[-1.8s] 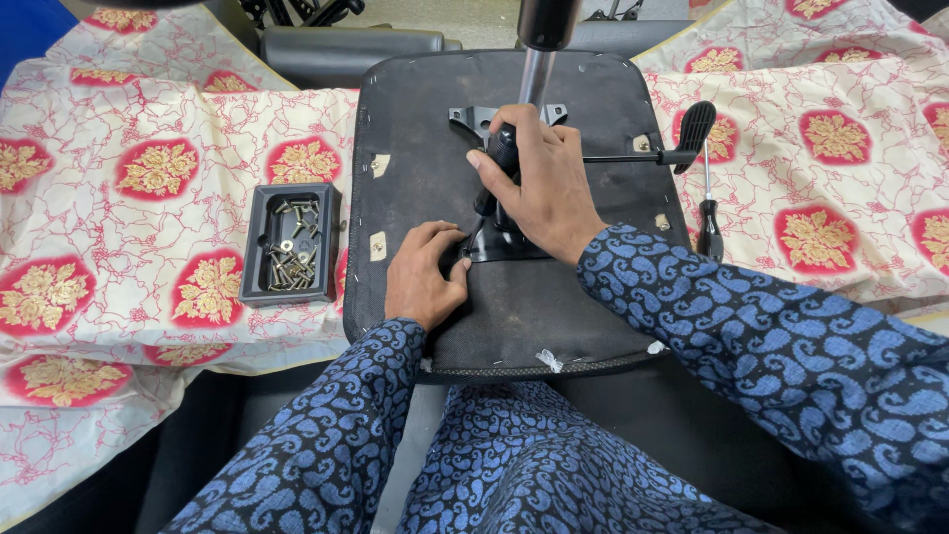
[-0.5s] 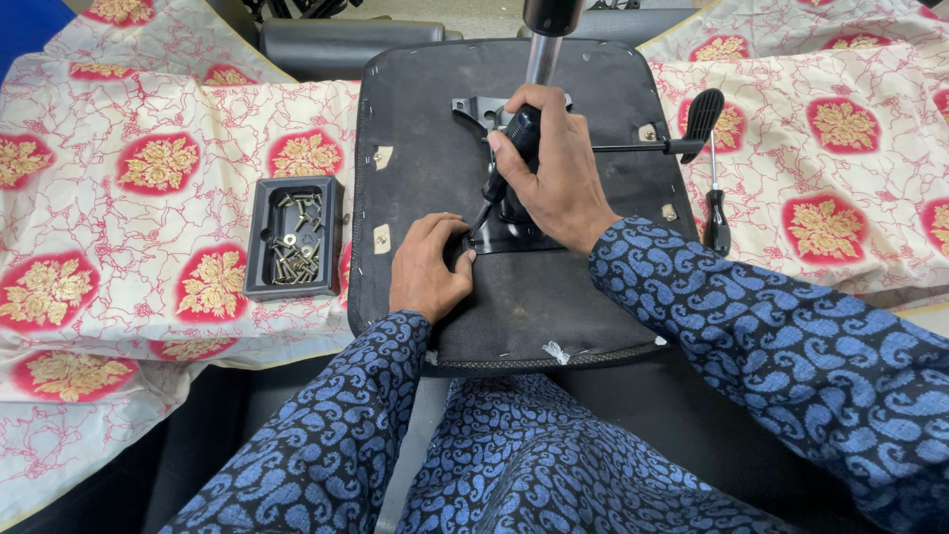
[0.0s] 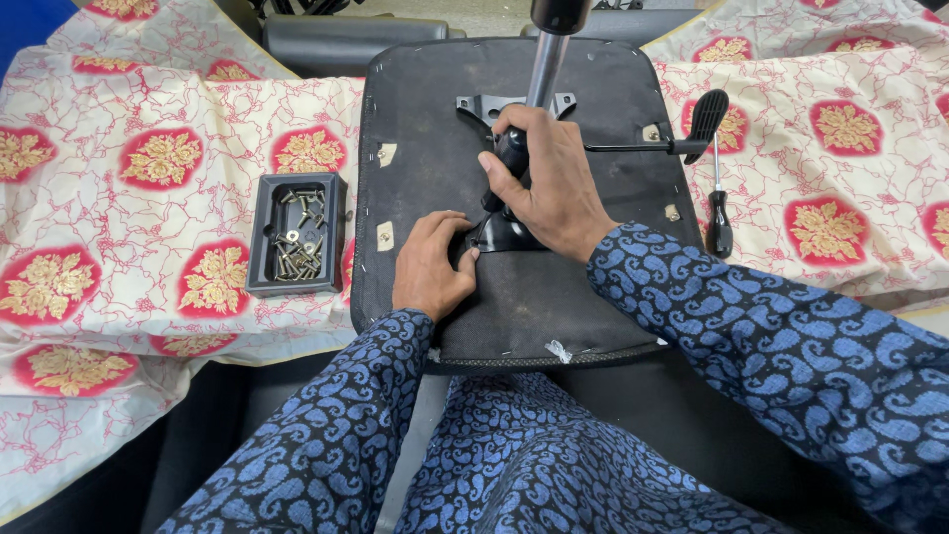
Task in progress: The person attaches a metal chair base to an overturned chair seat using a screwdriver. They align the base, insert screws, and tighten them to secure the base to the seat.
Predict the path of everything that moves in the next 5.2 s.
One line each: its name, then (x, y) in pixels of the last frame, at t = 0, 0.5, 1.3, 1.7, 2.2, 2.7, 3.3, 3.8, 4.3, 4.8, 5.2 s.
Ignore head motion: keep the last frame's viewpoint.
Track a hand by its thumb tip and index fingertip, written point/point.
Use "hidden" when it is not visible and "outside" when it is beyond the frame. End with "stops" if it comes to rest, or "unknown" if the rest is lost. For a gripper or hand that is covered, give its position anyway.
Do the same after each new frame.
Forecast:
large black-handled screwdriver: (498, 181) (476, 184) (526, 156) (521, 158) (528, 156) (605, 138) (647, 195) (622, 189) stops
brass-coloured screw: hidden hidden hidden hidden hidden hidden hidden hidden (407, 190) (478, 236) (477, 243)
left hand: (471, 254)/(464, 227) (471, 254)/(465, 229) (471, 255)/(468, 241) (471, 255)/(470, 248) (477, 253)/(460, 217) (316, 226)/(297, 215) (311, 252)/(308, 239) (302, 242)/(290, 238) (401, 199)/(402, 196) (467, 228)/(460, 212) (466, 251)/(466, 225)
right hand: (484, 166)/(501, 127) (455, 170)/(464, 139) (524, 112)/(557, 84) (516, 118)/(550, 92) (523, 125)/(555, 100) (669, 103)/(680, 110) (702, 200)/(701, 206) (637, 214)/(657, 196) (616, 188)/(624, 181) (481, 246)/(481, 226) (484, 239)/(480, 232)

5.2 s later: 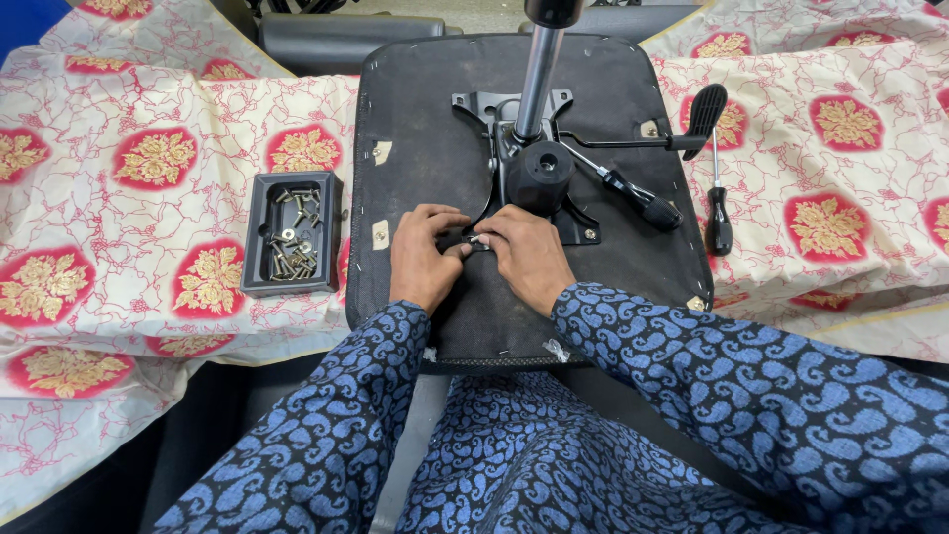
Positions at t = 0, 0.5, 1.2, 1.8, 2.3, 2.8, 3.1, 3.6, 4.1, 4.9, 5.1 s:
large black-handled screwdriver: (620, 184) (620, 184) (620, 184) (620, 184) (620, 181) (688, 163) (642, 158) (504, 156) (501, 162) (493, 158) (485, 164)
left hand: (465, 248)/(465, 221) (470, 244)/(466, 221) (472, 243)/(465, 225) (477, 238)/(466, 234) (479, 238)/(470, 236) stops
right hand: (483, 235)/(479, 228) (485, 228)/(480, 228) (458, 226)/(473, 225) (486, 217)/(501, 227) (615, 208)/(642, 182) (730, 122)/(772, 112) (702, 62)/(707, 46) (492, 131)/(519, 79) (481, 145)/(501, 89) (473, 137)/(471, 68) (463, 142)/(455, 80)

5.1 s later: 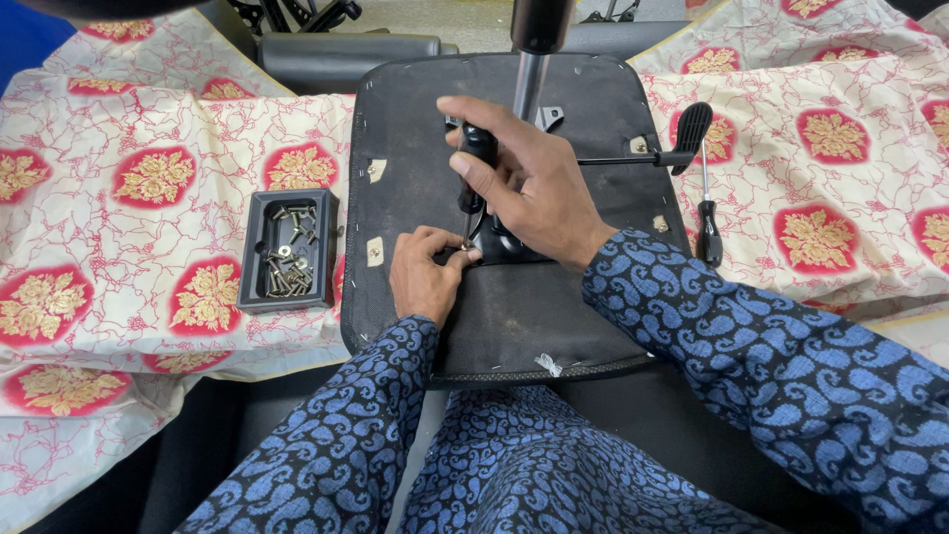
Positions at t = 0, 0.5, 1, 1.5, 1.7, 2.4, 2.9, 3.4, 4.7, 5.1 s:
right hand: (453, 164)/(444, 104) (454, 158)/(441, 104) (441, 170)/(440, 129) (451, 159)/(444, 122) (444, 158)/(437, 120) (448, 154)/(434, 96) (444, 169)/(445, 118) (446, 168)/(444, 120) (458, 158)/(449, 114) (462, 160)/(450, 94)

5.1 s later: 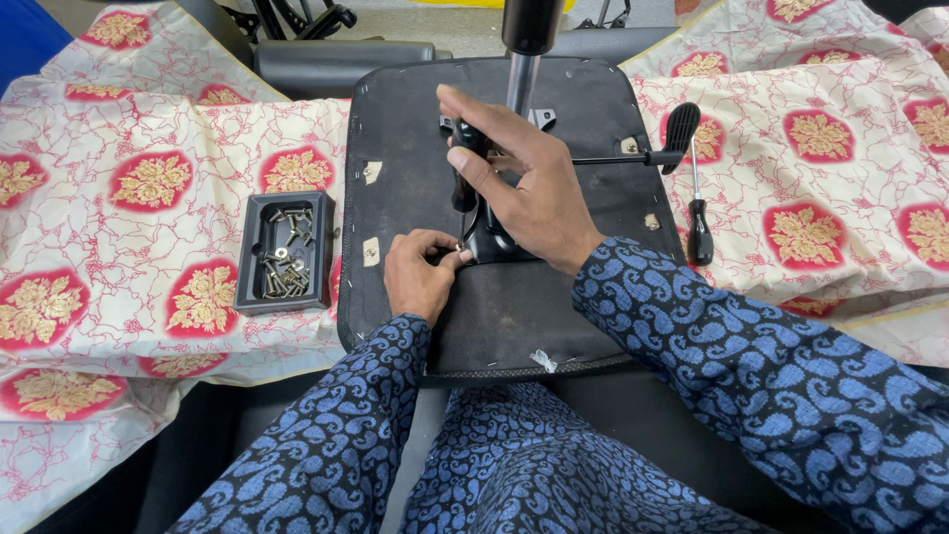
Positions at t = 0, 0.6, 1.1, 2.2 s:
right hand: (456, 161)/(443, 97) (457, 151)/(444, 88) (469, 152)/(440, 106) (450, 166)/(445, 123)

